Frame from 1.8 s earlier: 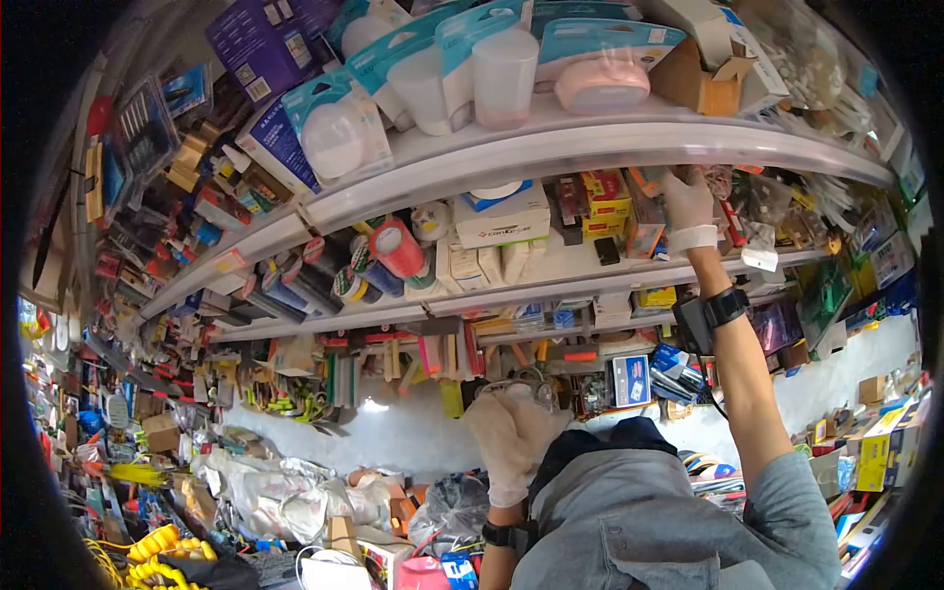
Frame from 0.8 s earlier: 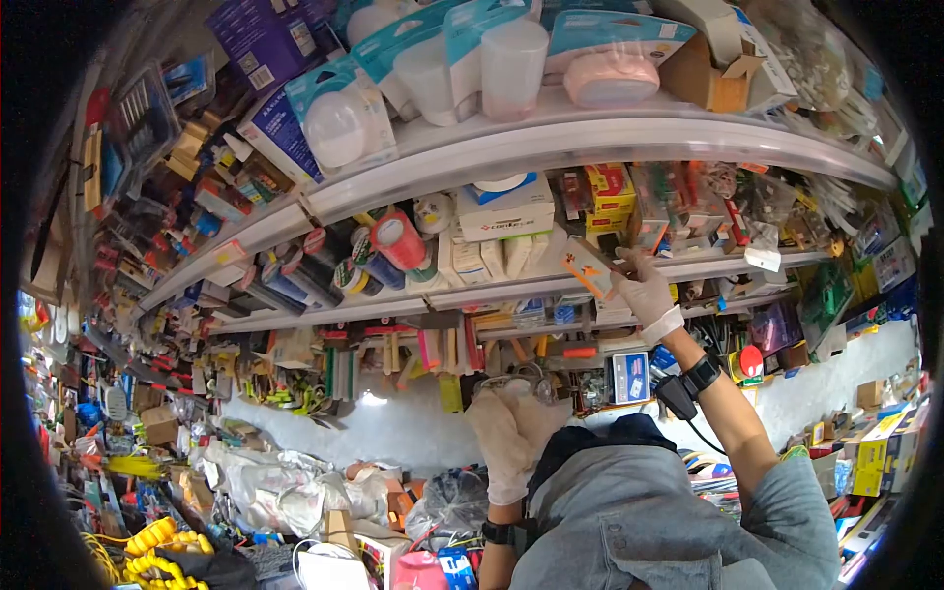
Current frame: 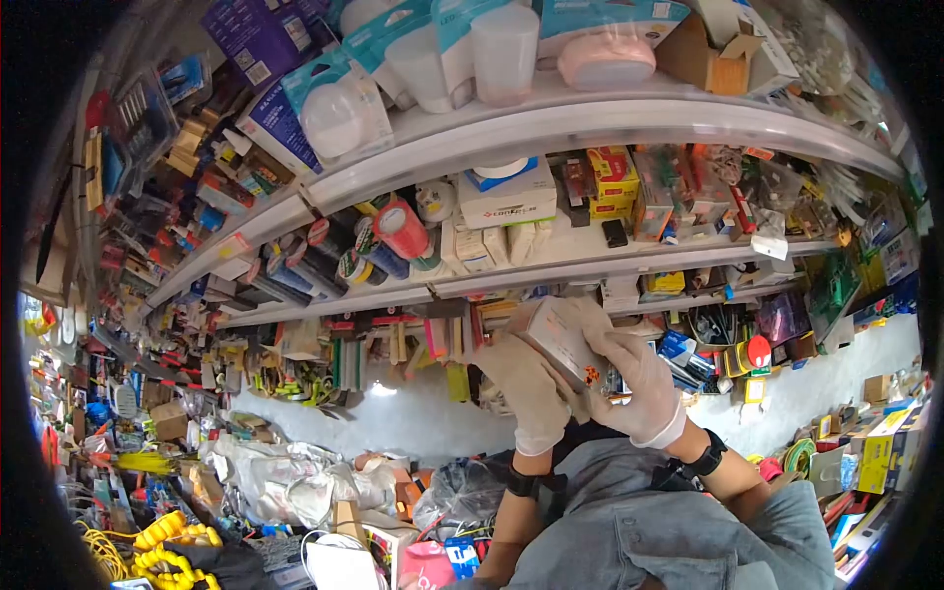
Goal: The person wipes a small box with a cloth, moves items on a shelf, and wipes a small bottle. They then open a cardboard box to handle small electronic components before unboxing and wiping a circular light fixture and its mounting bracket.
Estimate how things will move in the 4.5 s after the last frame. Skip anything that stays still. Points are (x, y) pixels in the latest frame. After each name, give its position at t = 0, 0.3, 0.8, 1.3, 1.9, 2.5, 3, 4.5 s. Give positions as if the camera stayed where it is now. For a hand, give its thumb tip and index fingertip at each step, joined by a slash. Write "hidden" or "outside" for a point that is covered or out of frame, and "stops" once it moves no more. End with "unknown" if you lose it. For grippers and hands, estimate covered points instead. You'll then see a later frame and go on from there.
beige cleaning cloth: (568, 327) (570, 360) (569, 331) (543, 391) (601, 400) (665, 372) (683, 364) (706, 346)
small grey and orange box: (561, 342) (562, 336) (563, 361) (593, 320) (626, 314) (776, 226) (763, 203) (770, 209)
left hand: (546, 383)/(526, 358) (538, 381)/(526, 359) (552, 390)/(533, 362) (595, 369)/(577, 355) (637, 391)/(626, 364) (672, 373)/(676, 381) (678, 371)/(675, 372) (598, 179)/(597, 203)
right hand: (595, 391)/(596, 336) (605, 371)/(600, 326) (606, 379)/(587, 365) (612, 355)/(619, 318) (626, 351)/(645, 309) (767, 246)/(776, 237) (759, 207)/(777, 192) (704, 316)/(704, 292)

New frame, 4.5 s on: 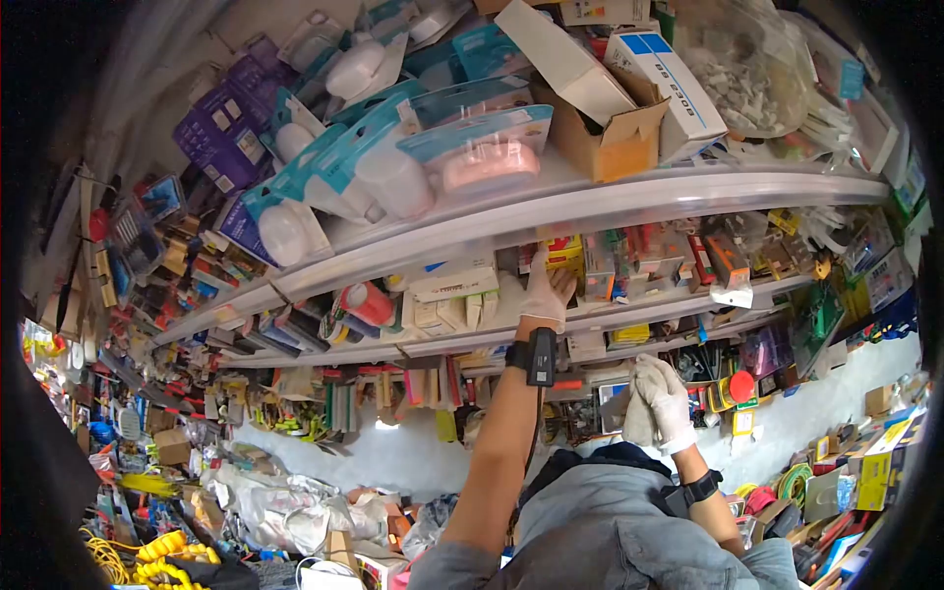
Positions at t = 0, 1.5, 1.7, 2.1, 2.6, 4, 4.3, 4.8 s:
beige cleaning cloth: (642, 410) (629, 418) (635, 406) (673, 386) (663, 394) (646, 424) (632, 431) (634, 432)
round white light fixture: hidden (488, 278) (542, 303) (609, 315) (612, 325) (554, 239) stops
flat blue and white pack: (437, 265) (437, 265) (437, 265) (437, 265) (437, 265) (437, 265) (461, 262) (502, 257)
left hand: (542, 248)/(550, 266) (515, 290)/(450, 257) (567, 331)/(491, 275) (584, 315)/(611, 295) (579, 321)/(626, 315) (569, 246)/(513, 230) (491, 232)/(449, 222) (526, 249)/(470, 232)
right hand: (639, 382)/(643, 356) (631, 391)/(635, 367) (635, 374)/(635, 358) (676, 352)/(675, 332) (665, 361)/(661, 351) (642, 400)/(640, 397) (625, 403)/(625, 401) (628, 408)/(629, 405)

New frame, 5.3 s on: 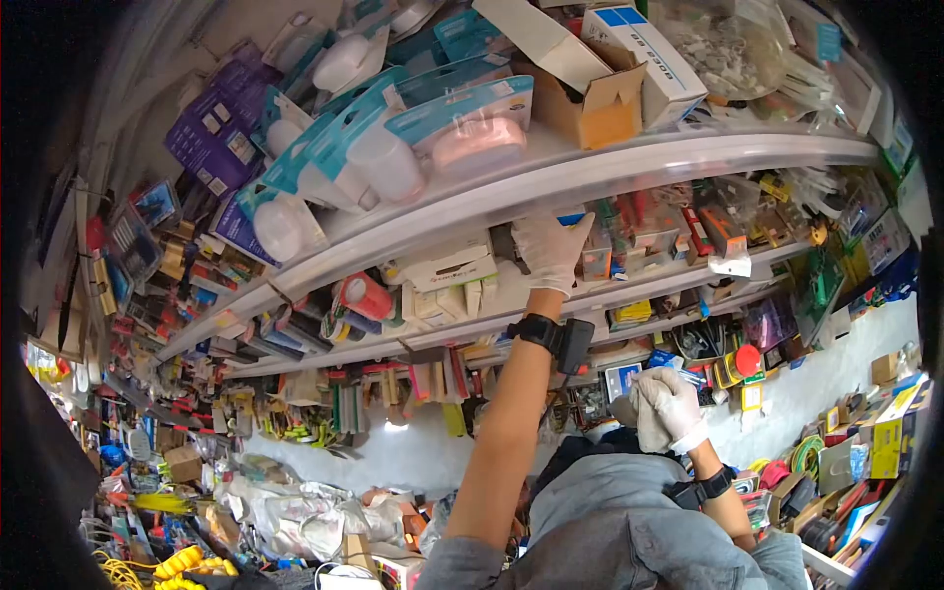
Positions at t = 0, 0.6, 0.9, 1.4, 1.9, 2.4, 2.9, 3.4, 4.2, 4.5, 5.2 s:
beige cleaning cloth: (649, 413) (641, 413) (635, 413) (625, 413) (617, 414) (612, 415) (583, 424) (600, 461) (681, 475) (703, 468) (687, 467)
white Conke cardboard box: (448, 263) (454, 261) (452, 266) (450, 262) (456, 257) (449, 262) (522, 333) (533, 394) (595, 432) (620, 434) (612, 415)
white inline switch with blue outline: hidden hidden hidden hidden hidden hidden hidden (533, 411) (608, 462) (632, 463) (612, 438)
left hand: (594, 220)/(537, 201) (432, 259)/(393, 253) (402, 267)/(392, 250) (417, 256)/(398, 253) (428, 265)/(427, 272) (425, 281)/(428, 275) (491, 369)/(484, 354) (466, 377)/(462, 347) (491, 398)/(454, 364) (522, 410)/(498, 377) (564, 437)/(526, 396)
right hand: (642, 386)/(643, 381) (631, 389)/(632, 383) (625, 389)/(625, 385) (617, 387)/(619, 383) (608, 390)/(608, 384) (604, 391)/(606, 384) (559, 377)/(580, 331) (586, 423)/(597, 376) (671, 444)/(644, 389) (697, 437)/(662, 387) (674, 426)/(658, 380)

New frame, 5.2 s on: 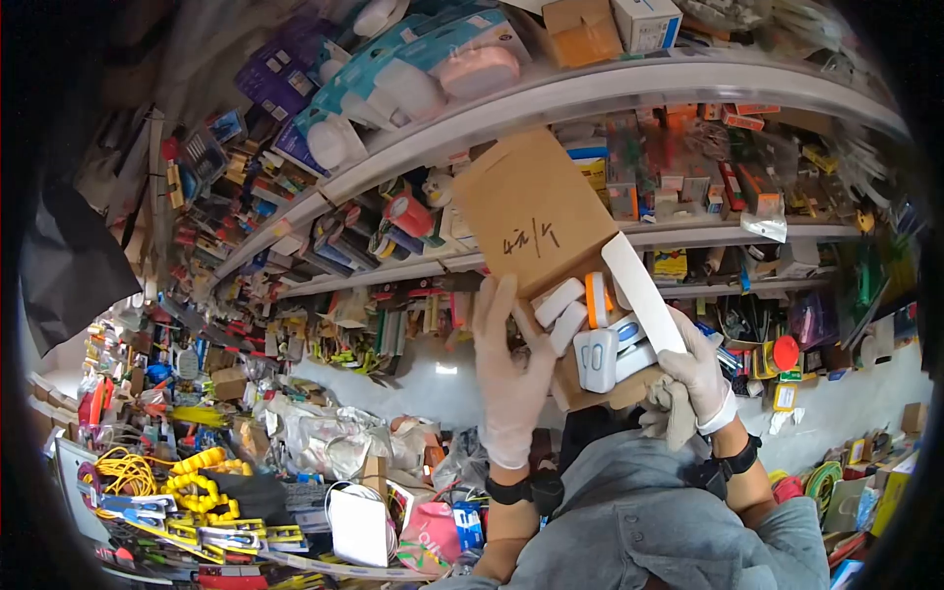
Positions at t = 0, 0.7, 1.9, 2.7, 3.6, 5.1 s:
beige cleaning cloth: (671, 413) (644, 397) (664, 398) (660, 404) (659, 406) (661, 391)
white Conke cardboard box: (590, 324) (565, 307) (588, 315) (588, 318) (585, 315) (596, 300)
white inline switch with blue outline: (596, 358) (576, 336) (583, 357) (589, 361) hidden (603, 314)
left hand: (540, 337)/(504, 284) (582, 349)/(555, 308) (547, 305)/(541, 282) (573, 324)/(561, 311) (605, 310)/(583, 295) (595, 335)/(582, 306)
right hand: (661, 358)/(655, 310) (635, 340)/(642, 290) (649, 353)/(653, 295) (647, 355)/(651, 307) (644, 357)/(649, 309) (657, 337)/(661, 293)

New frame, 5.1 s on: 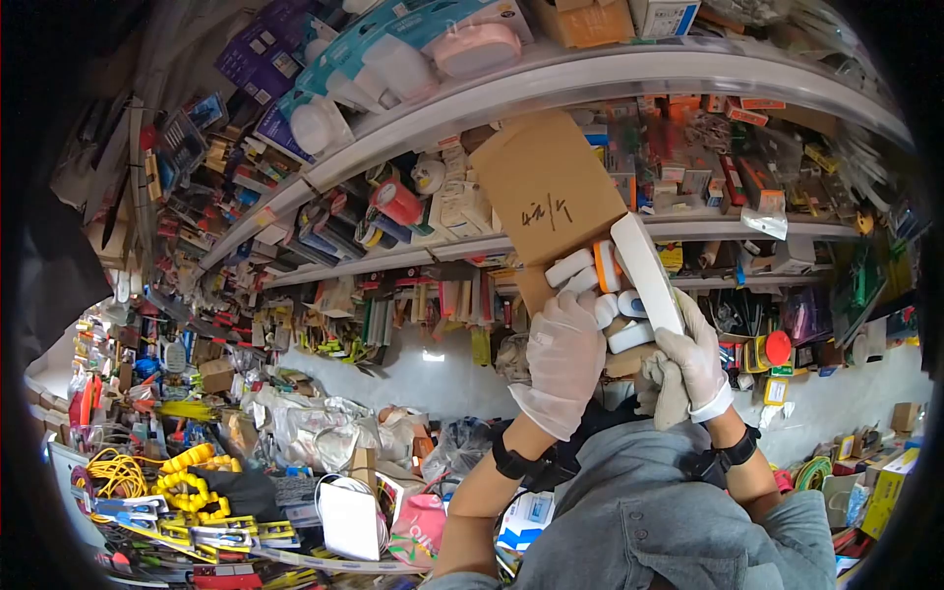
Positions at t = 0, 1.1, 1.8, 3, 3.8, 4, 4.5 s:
white Conke cardboard box: (597, 295) (596, 295) (599, 304) (599, 319) (581, 300) stops
white inline switch with blue outline: (603, 310) (594, 305) (584, 319) hidden hidden hidden hidden
left hand: (595, 331)/(582, 301) (588, 334)/(596, 315) (503, 287)/(490, 255) (514, 316)/(530, 287) (554, 347)/(544, 322) (538, 349)/(523, 320) (540, 337)/(531, 308)
right hand: (661, 335)/(664, 289) (658, 330)/(654, 297) (670, 331)/(653, 306) (660, 328)/(640, 326) (650, 333)/(637, 302) (659, 336)/(649, 291) (653, 315)/(641, 299)

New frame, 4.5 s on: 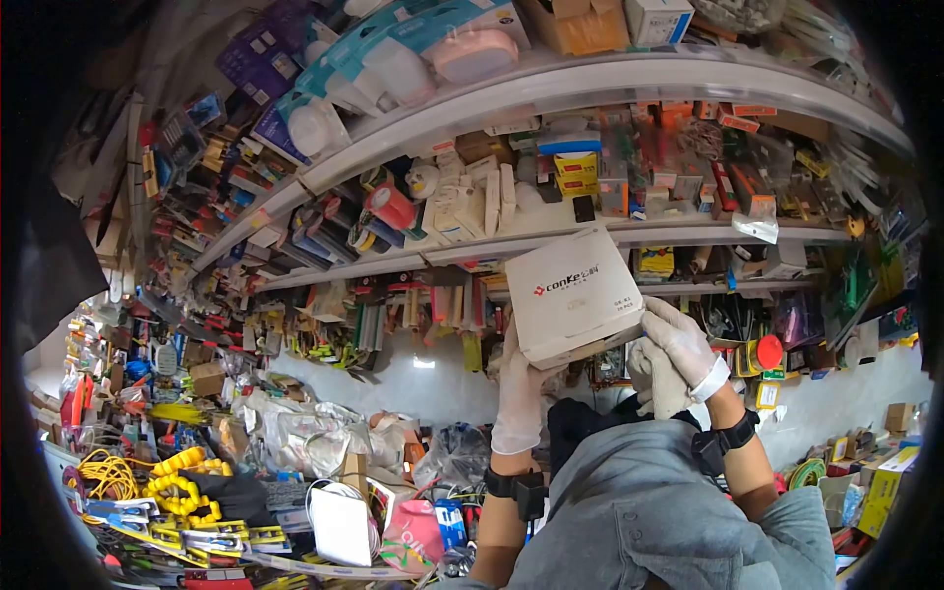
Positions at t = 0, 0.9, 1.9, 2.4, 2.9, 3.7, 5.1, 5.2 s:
beige cleaning cloth: (658, 378) (657, 381) (645, 391) (653, 397) (649, 397) (591, 414) (452, 295) (459, 284)
white Conke cardboard box: (574, 298) (570, 301) (573, 289) (567, 300) (579, 300) (599, 268) (597, 312) (586, 320)
left hand: (532, 340)/(524, 312) (517, 344)/(507, 314) (524, 353)/(498, 299) (520, 366)/(495, 304) (534, 352)/(505, 312) (573, 420)/(575, 386) (463, 301)/(427, 267) (456, 302)/(430, 260)
right hand: (645, 317)/(633, 302) (647, 320)/(627, 286) (641, 325)/(629, 285) (647, 340)/(632, 281) (628, 337)/(614, 311) (641, 310)/(629, 282) (637, 368)/(658, 298) (639, 375)/(657, 301)

